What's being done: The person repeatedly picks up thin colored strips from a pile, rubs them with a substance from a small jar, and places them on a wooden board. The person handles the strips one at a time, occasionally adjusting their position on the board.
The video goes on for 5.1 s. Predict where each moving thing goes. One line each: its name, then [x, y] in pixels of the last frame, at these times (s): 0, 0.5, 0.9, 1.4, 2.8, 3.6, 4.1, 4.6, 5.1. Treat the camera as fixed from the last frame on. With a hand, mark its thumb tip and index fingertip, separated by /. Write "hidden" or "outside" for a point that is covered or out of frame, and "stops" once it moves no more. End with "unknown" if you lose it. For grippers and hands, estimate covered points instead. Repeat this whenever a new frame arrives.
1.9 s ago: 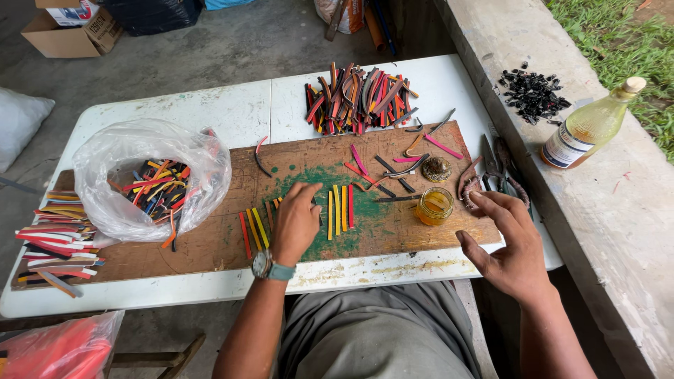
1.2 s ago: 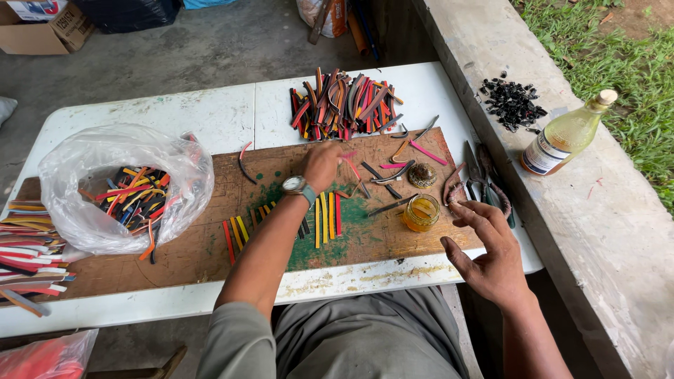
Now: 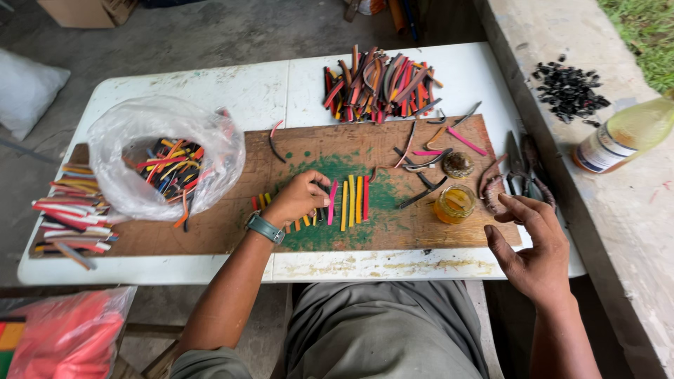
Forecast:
short pink strip: [333, 202] [340, 193] [259, 219] [251, 224] [415, 131] [408, 133] stops
brown strip: hidden hidden hidden hidden hidden hidden hidden [421, 158] [401, 192]
left hand: [329, 199]/[328, 186] [337, 195]/[332, 189] [263, 227]/[261, 207] [251, 232]/[249, 206] [416, 159]/[418, 158] [402, 138]/[398, 138] [399, 157]/[390, 154] [421, 155]/[418, 153] [398, 199]/[404, 190]
right hand: [487, 229]/[504, 195] [476, 232]/[490, 201] [469, 236]/[478, 203] [446, 243]/[453, 212] [482, 231]/[496, 199] [463, 231]/[493, 182] [488, 236]/[528, 180] [498, 231]/[512, 199] [470, 225]/[468, 189]

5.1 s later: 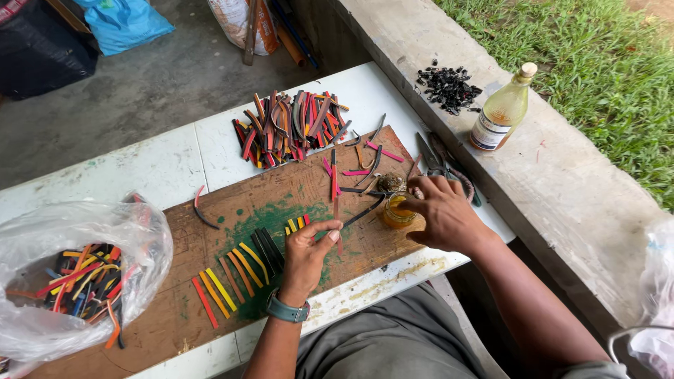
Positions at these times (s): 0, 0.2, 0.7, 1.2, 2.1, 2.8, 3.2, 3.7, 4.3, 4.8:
brown strip: [338, 226] [337, 236] [346, 246] [345, 245] [351, 263] [349, 262] [349, 260] [347, 259] [345, 255] [346, 250]
left hand: [337, 234]/[340, 224] [339, 244]/[339, 229] [347, 253]/[345, 225] [340, 260]/[338, 227] [344, 276]/[346, 236] [340, 279]/[344, 236] [339, 279]/[344, 236] [338, 278]/[344, 234] [336, 273]/[338, 232] [336, 269]/[336, 233]
right hand: [408, 237]/[396, 205] [400, 238]/[391, 211] [401, 244]/[395, 215] [417, 251]/[402, 215] [383, 291]/[359, 239] [381, 307]/[354, 264] [381, 292]/[361, 238] [372, 294]/[358, 255] [390, 285]/[378, 225] [376, 310]/[356, 270]

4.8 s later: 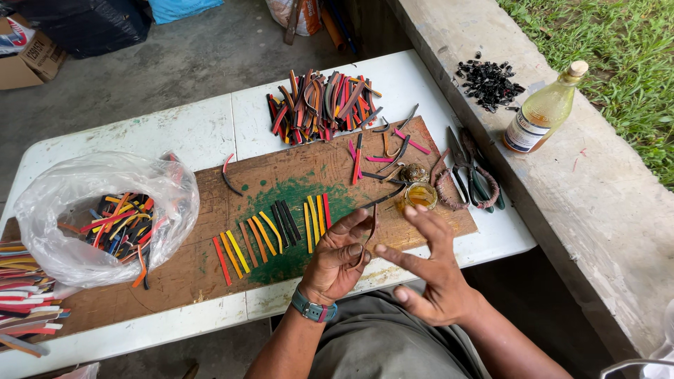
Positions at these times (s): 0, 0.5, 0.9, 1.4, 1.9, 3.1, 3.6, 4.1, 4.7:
left hand: [359, 249]/[364, 214] [357, 239]/[357, 222] [368, 242]/[364, 231] [364, 241]/[365, 225] [363, 240]/[362, 227] [362, 236]/[352, 213] [364, 248]/[355, 231] [363, 251]/[364, 232] [363, 250]/[363, 222]
right hand: [396, 291]/[381, 251] [410, 282]/[398, 236] [395, 277]/[388, 234] [407, 271]/[391, 225] [386, 275]/[378, 235] [411, 280]/[381, 231] [393, 243]/[406, 191] [410, 252]/[410, 211] [387, 269]/[379, 236]

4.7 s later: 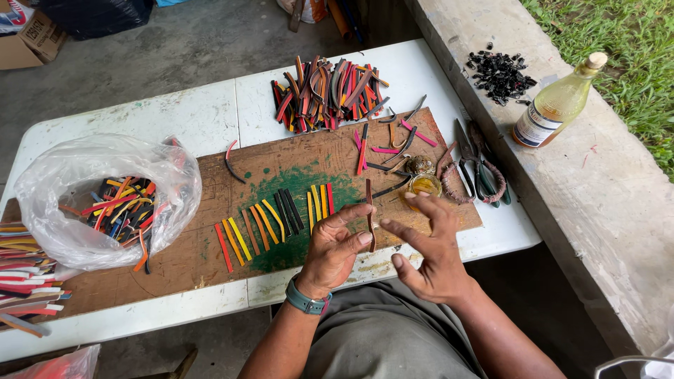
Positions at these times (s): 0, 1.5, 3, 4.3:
brown strip: [371, 215] [368, 208] [218, 251] [219, 240]
left hand: [368, 238]/[368, 209] [368, 244]/[364, 200] [223, 267]/[213, 237] [209, 271]/[199, 247]
right hand: [392, 257]/[385, 224] [387, 290]/[368, 247] [428, 246]/[433, 207] [433, 230]/[446, 195]

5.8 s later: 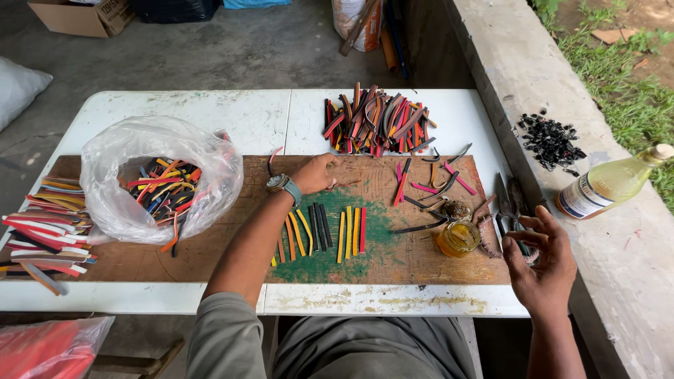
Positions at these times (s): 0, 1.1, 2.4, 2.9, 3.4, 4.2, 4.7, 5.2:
short pink strip: [399, 176] [399, 176] [399, 176] [399, 176] [399, 176] [427, 162] hidden hidden
long pink strip: [460, 179] [460, 179] [460, 179] [460, 179] [460, 179] [460, 179] [462, 179] [451, 148]
red and black strip: [402, 182] [402, 182] [402, 182] [405, 179] [418, 159] [477, 145] stops
left hand: [335, 181]/[338, 165] [313, 175]/[329, 149] [338, 189]/[334, 178] [404, 184]/[394, 184] [412, 169]/[415, 157] [413, 172]/[415, 164] [417, 176]/[429, 158] [446, 160]/[446, 150]
right hand: [507, 241]/[542, 210] [371, 160]/[380, 150] [470, 251]/[476, 222] [524, 257]/[533, 232] [539, 252]/[549, 232] [492, 194]/[513, 164] [484, 189]/[498, 157] [473, 159]/[488, 115]

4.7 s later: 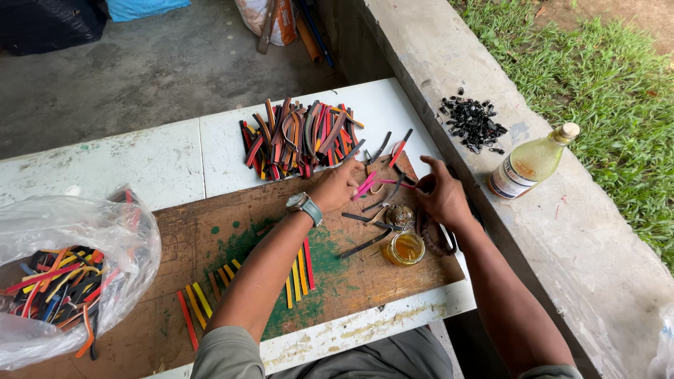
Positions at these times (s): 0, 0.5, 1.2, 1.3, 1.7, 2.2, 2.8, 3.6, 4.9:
long pink strip: [396, 183] [370, 166] [316, 203] [316, 203] [316, 203] [316, 203] [316, 203] [299, 211] [170, 330]
long black strip: [365, 243] [365, 243] [365, 243] [365, 243] [365, 243] [371, 234] [370, 163] hidden hidden
short black strip: [355, 217] [355, 217] [355, 217] [355, 217] [372, 212] [369, 223] hidden hidden hidden
left hand: [353, 188]/[360, 167] [371, 176]/[369, 163] [351, 212]/[346, 215] [354, 213]/[351, 217] [352, 215]/[355, 205] [351, 243]/[353, 228] [355, 171]/[354, 173] [299, 211]/[293, 185] [180, 324]/[158, 311]
right hand: [418, 190]/[425, 155] [395, 172]/[398, 123] [411, 198]/[395, 161] [413, 200]/[396, 164] [412, 196]/[403, 166] [424, 181]/[424, 152] [455, 166]/[463, 132] [439, 264]/[443, 227] [364, 318]/[361, 297]

